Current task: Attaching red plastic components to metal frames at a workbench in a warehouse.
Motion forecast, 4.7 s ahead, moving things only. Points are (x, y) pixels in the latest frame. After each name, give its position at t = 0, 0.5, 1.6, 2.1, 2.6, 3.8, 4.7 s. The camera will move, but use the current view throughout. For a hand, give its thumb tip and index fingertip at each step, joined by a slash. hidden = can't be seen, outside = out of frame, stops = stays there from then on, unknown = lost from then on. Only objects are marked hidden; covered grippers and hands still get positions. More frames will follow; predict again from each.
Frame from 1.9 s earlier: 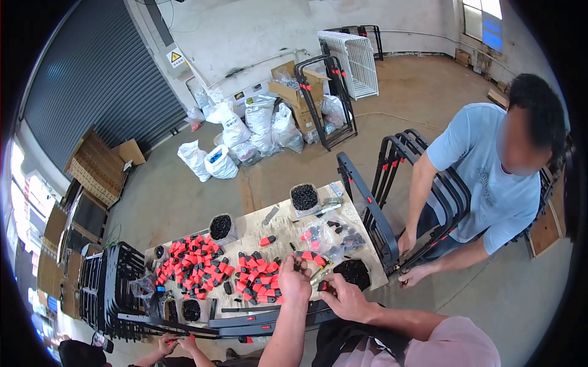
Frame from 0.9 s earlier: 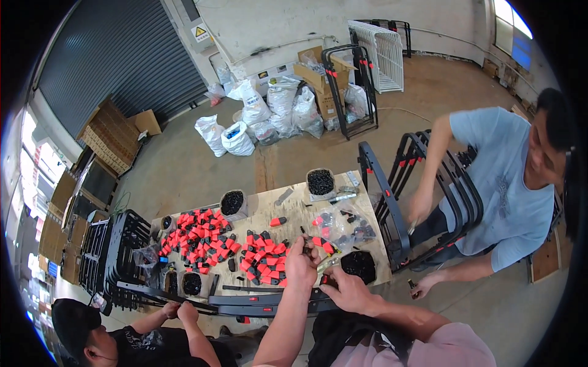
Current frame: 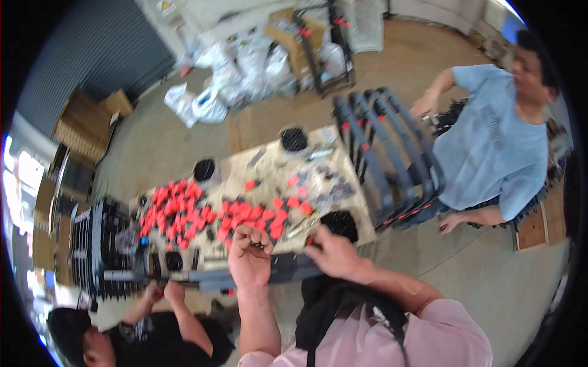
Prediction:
black metal frame: (276, 277) (261, 279) (355, 340) (454, 305) (492, 238) (419, 144) (422, 144)
black metal frame: (276, 263) (254, 268) (345, 332) (447, 301) (488, 236) (420, 142) (424, 145)
small red and black plastic latch: (311, 241) (327, 238) (404, 261) (472, 213) (481, 158) (391, 82) (428, 115)
small red and black plastic latch: (257, 245) (233, 305) hidden hidden hidden (444, 173) hidden
left hand: (245, 239)/(245, 234) (210, 290)/(230, 288) outside/(256, 359) outside (471, 324)/(458, 313) (433, 183)/(433, 173) (427, 125)/(422, 129)
right hand: (309, 249)/(314, 234) (334, 240)/(330, 235) (406, 254)/(390, 255) (473, 201)/(454, 214) (480, 146)/(468, 162) (392, 83)/(382, 79) (425, 116)/(422, 114)

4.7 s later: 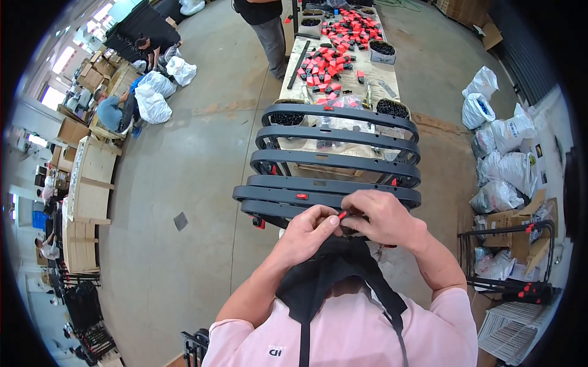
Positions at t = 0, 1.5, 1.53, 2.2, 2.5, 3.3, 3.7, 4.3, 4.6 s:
small red and black plastic latch: (343, 216) (322, 183) stops
small red and black plastic latch: hidden hidden hidden hidden (280, 153) (318, 156) (328, 148) (324, 153) (326, 154)
left hand: (333, 214)/(337, 216) (322, 185)/(303, 186) (322, 185)/(304, 186) (316, 172)/(301, 174) (266, 120)/(306, 123) (318, 166)/(318, 152) (306, 138)/(308, 137) (324, 153)/(315, 164) (326, 155)/(313, 167)
right hand: (347, 221)/(350, 209) (330, 183)/(347, 191) (329, 182)/(346, 192) (336, 189)/(349, 186) (315, 180)/(319, 157) (332, 167)/(333, 155) (337, 155)/(339, 149) (333, 160)/(334, 154) (335, 161)/(336, 154)

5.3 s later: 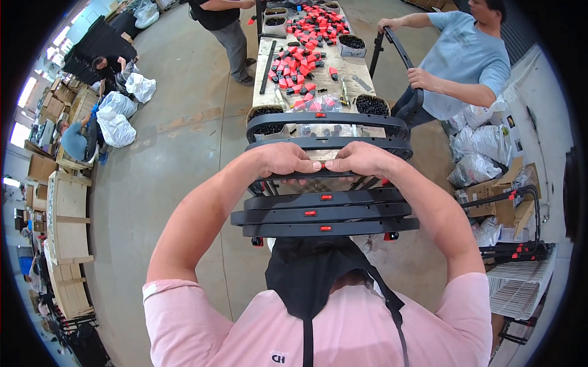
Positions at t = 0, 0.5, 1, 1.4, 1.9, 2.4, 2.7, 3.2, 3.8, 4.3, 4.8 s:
small red and black plastic latch: hidden hidden hidden hidden hidden hidden (312, 109) (328, 114) (330, 151) (322, 134) (322, 136)
left hand: (321, 167)/(308, 179) (323, 171)/(310, 179) (322, 171)/(308, 181) (326, 175)/(306, 182) (329, 180)/(307, 188) (330, 182)/(310, 188) (329, 180)/(312, 183) (314, 159)/(309, 144) (330, 164)/(321, 153) (304, 132)/(298, 136) (318, 136)/(307, 149)
right hand: (323, 166)/(335, 175) (323, 169)/(336, 176) (326, 173)/(340, 177) (359, 105)/(360, 103) (325, 119)/(321, 119) (310, 129)/(306, 124) (321, 115)/(319, 112) (332, 123)/(325, 110) (333, 158)/(328, 141) (330, 137)/(325, 130) (327, 141)/(324, 134)

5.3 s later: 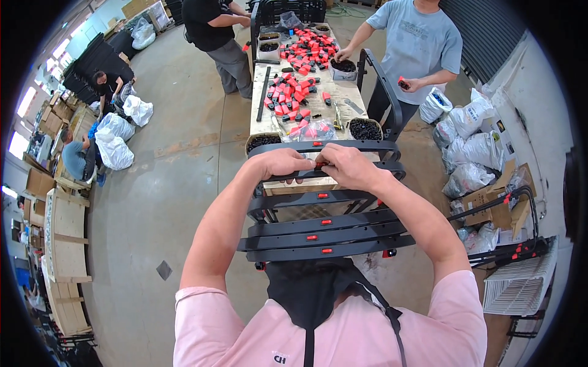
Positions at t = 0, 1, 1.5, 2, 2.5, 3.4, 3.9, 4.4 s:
black metal frame: (327, 251) (327, 251) (327, 251) (327, 251) (327, 251) (319, 250) (322, 250) (336, 242)
black metal frame: (319, 238) (319, 238) (319, 238) (319, 238) (319, 238) (312, 236) (316, 236) (326, 227)
black metal frame: (326, 222) (326, 222) (326, 222) (326, 222) (326, 222) (318, 221) (322, 221) (337, 211)
small red and black plastic latch: (326, 222) (326, 222) (326, 222) (326, 222) (326, 222) (317, 220) (322, 220) (337, 211)
left hand: (317, 165)/(307, 177) (319, 167)/(309, 178) (317, 170)/(307, 180) (318, 171)/(308, 181) (280, 177)/(278, 169) (267, 210)/(265, 192) (260, 205)/(254, 193) (278, 199)/(286, 186)
right hand: (326, 170)/(323, 163) (322, 166)/(330, 174) (319, 170)/(329, 172) (319, 172)/(332, 177) (351, 170)/(353, 159) (386, 211)/(389, 188) (390, 210)/(393, 189) unknown

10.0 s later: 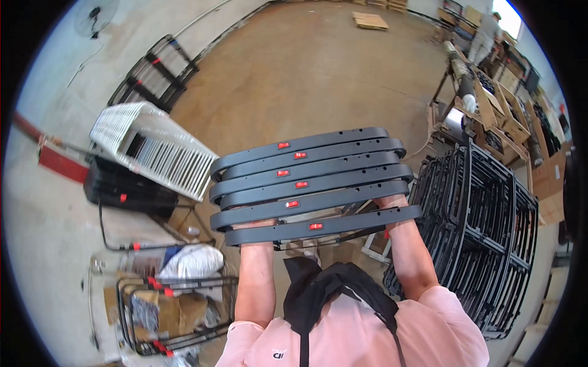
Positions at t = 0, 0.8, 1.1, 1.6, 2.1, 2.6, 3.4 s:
black metal frame: (316, 226) (356, 84) (374, 69) (395, 63) (413, 64) (434, 70) (434, 79)
black metal frame: (303, 203) (354, 47) (375, 34) (401, 31) (419, 34) (443, 43) (446, 42)
black metal frame: (302, 185) (359, 39) (380, 30) (406, 30) (425, 35) (447, 44) (451, 44)
black metal frame: (291, 172) (358, 35) (382, 28) (410, 30) (429, 36) (450, 45) (454, 45)
black metal frame: (300, 156) (366, 31) (389, 26) (416, 31) (433, 37) (455, 46) (459, 47)
black metal frame: (289, 144) (365, 28) (391, 25) (418, 30) (436, 37) (461, 47) (461, 46)
small red and black plastic latch: (301, 185) (359, 39) (380, 30) (406, 30) (425, 35) (447, 44) (451, 45)
small red and black plastic latch: (283, 172) (355, 35) (381, 27) (409, 29) (428, 35) (450, 44) (454, 45)
small red and black plastic latch: (300, 155) (367, 31) (389, 26) (416, 30) (433, 37) (455, 46) (459, 47)
left hand: (231, 189)/(242, 174) (329, 28)/(338, 24) (362, 19)/(369, 17) (399, 28)/(405, 27) (426, 35)/(431, 33) (448, 45)/(453, 45) (431, 33)/(436, 32)
right hand: (380, 156)/(366, 153) (411, 73)/(405, 69) (418, 65)/(416, 64) (432, 62)/(431, 60) (440, 65)/(441, 67) (461, 71)/(461, 73) (423, 75)/(421, 74)

